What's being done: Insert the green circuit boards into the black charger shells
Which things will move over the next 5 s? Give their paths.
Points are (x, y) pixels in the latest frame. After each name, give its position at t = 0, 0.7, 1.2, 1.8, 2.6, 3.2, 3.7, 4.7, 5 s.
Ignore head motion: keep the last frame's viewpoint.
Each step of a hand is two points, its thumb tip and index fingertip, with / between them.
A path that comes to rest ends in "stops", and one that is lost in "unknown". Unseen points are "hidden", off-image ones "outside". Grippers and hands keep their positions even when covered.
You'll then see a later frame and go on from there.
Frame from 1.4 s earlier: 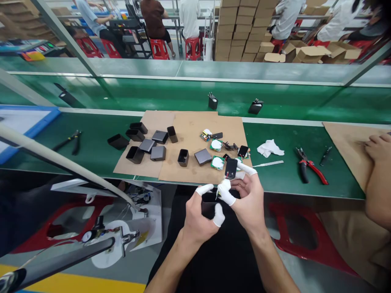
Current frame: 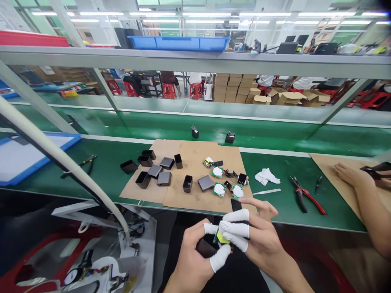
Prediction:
black charger shell: (206, 246) (218, 240) (217, 239) (215, 236) (212, 238) (215, 236) stops
green circuit board with black plug cover: (224, 234) (235, 227) (232, 225) (225, 220) (236, 214) (231, 218) (223, 215) (230, 223) (248, 219)
left hand: (226, 243)/(224, 243) (238, 237)/(235, 232) (233, 234)/(233, 230) (223, 226)/(224, 219) (217, 223)/(208, 215) (233, 239)/(219, 216) (223, 230)/(215, 213) (235, 241)/(221, 220) (228, 240)/(214, 219)
right hand: (228, 229)/(222, 227) (240, 226)/(243, 210) (236, 225)/(237, 210) (239, 224)/(240, 207) (232, 216)/(239, 204) (225, 227)/(232, 209) (219, 231)/(228, 205) (226, 237)/(230, 209) (250, 232)/(256, 208)

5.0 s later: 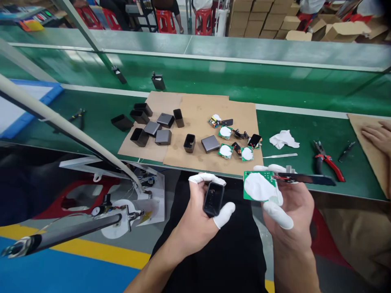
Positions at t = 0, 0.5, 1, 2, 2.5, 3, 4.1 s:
black charger shell: (213, 199) (217, 207) (214, 207) (213, 205) (217, 201) (213, 201) (213, 179)
green circuit board with black plug cover: (260, 186) (239, 216) (231, 214) (222, 208) (218, 200) (213, 186) (208, 166)
left hand: (230, 204)/(215, 183) (229, 216)/(212, 193) (238, 219)/(214, 194) (235, 215)/(214, 193) (238, 207)/(216, 186) (205, 180)/(208, 188) (215, 190)/(208, 170)
right hand: (261, 201)/(272, 175) (238, 250)/(253, 195) (229, 237)/(242, 198) (218, 226)/(229, 195) (228, 217)/(231, 184) (223, 213)/(224, 186) (216, 191)/(222, 162)

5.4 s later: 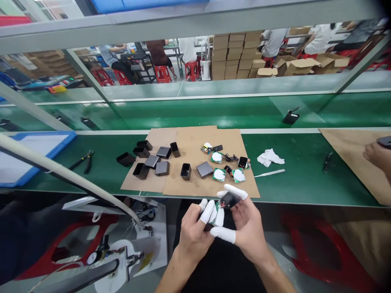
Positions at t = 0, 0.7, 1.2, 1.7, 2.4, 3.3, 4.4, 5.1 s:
black charger shell: (208, 224) (216, 209) (219, 213) (217, 220) (215, 219) (213, 219) (215, 218) (211, 226)
green circuit board with black plug cover: (218, 213) (240, 204) (254, 235) (238, 229) (229, 225) (224, 222) (210, 206) (208, 204)
left hand: (210, 217)/(215, 213) (218, 206)/(213, 191) (231, 212)/(218, 191) (233, 223)/(220, 197) (234, 225)/(222, 197) (231, 223)/(221, 197) (226, 223)/(214, 196) (180, 214)/(210, 203)
right hand: (213, 233)/(228, 188) (237, 225)/(258, 184) (257, 265)/(264, 209) (239, 247)/(254, 213) (229, 247)/(244, 211) (227, 237)/(233, 208) (227, 229)/(229, 193) (226, 239)/(223, 202)

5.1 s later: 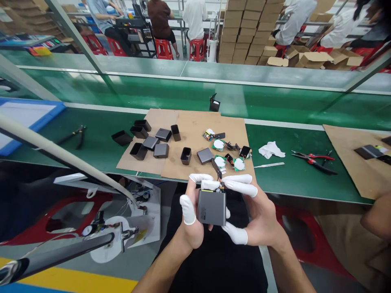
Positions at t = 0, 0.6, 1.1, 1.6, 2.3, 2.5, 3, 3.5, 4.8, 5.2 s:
black charger shell: (212, 208) (225, 191) (232, 199) (235, 200) (207, 198) (204, 198) (203, 182) (163, 157) (205, 177) (216, 185)
green circuit board with black plug cover: (211, 186) hidden hidden hidden (213, 184) (211, 185) (238, 170) (191, 138) (192, 142) (192, 142)
green circuit board with black plug cover: (219, 145) (219, 145) (219, 145) (219, 145) (219, 145) (219, 145) (219, 145) (219, 145) (226, 172) (255, 179)
left hand: (182, 194)/(211, 186) (224, 202)/(218, 186) (233, 219)/(225, 187) (237, 220)/(227, 189) (205, 198)/(214, 179) (205, 199)/(209, 181) (203, 186)/(204, 174) (170, 156)/(159, 154) (225, 173)/(214, 171) (234, 189)/(215, 167)
right hand: (224, 220)/(228, 185) (239, 185)/(233, 171) (243, 184)/(235, 173) (246, 185)/(237, 175) (209, 194)/(221, 170) (207, 193)/(219, 171) (231, 173)/(257, 160) (190, 139)/(189, 131) (224, 179)/(233, 160) (251, 185)/(257, 167)

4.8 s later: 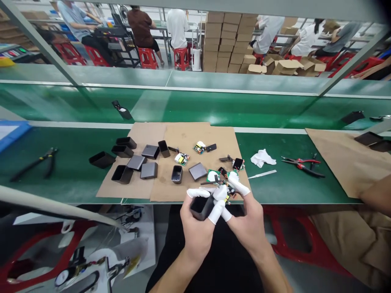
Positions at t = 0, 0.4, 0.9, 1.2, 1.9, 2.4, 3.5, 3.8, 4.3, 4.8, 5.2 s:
black charger shell: (201, 207) (214, 218) (213, 227) (215, 231) (209, 228) (207, 228) (202, 225) (203, 224) stops
green circuit board with black plug cover: (222, 193) (254, 201) (249, 236) (238, 243) (223, 234) (218, 233) (212, 227) (212, 225) stops
left hand: (223, 201)/(209, 199) (234, 219)/(211, 198) (231, 225)/(214, 207) (242, 238)/(219, 210) (241, 245)/(217, 208) (237, 240)/(215, 208) (231, 231)/(211, 209) (226, 225)/(211, 208) (231, 228)/(211, 207) stops
right hand: (221, 203)/(229, 181) (252, 213)/(255, 189) (253, 267)/(255, 211) (239, 270)/(242, 220) (223, 259)/(228, 217) (223, 248)/(223, 218) (218, 244)/(213, 213) (216, 245)/(213, 211) (217, 246)/(216, 211) (217, 244)/(214, 211) (219, 238)/(212, 210)

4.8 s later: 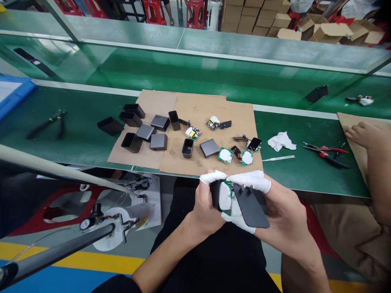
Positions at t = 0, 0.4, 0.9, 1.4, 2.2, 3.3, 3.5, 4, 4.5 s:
black charger shell: (216, 195) (216, 194) (218, 194) (214, 197) (222, 195) (237, 184) (237, 184) (231, 184) (213, 194)
green circuit board with black plug cover: (226, 197) (225, 196) (223, 195) (216, 189) (221, 176) hidden hidden (225, 168) (226, 183)
left hand: (245, 203)/(227, 180) (244, 203)/(226, 181) (251, 208)/(228, 182) (233, 199)/(223, 176) unknown
right hand: (230, 216)/(234, 185) (232, 211)/(231, 183) (223, 209)/(226, 181) (228, 214)/(235, 183) (228, 209)/(244, 187) (249, 171)/(240, 165) (249, 169)/(241, 166) (226, 197)/(237, 163) (221, 194)/(243, 162)

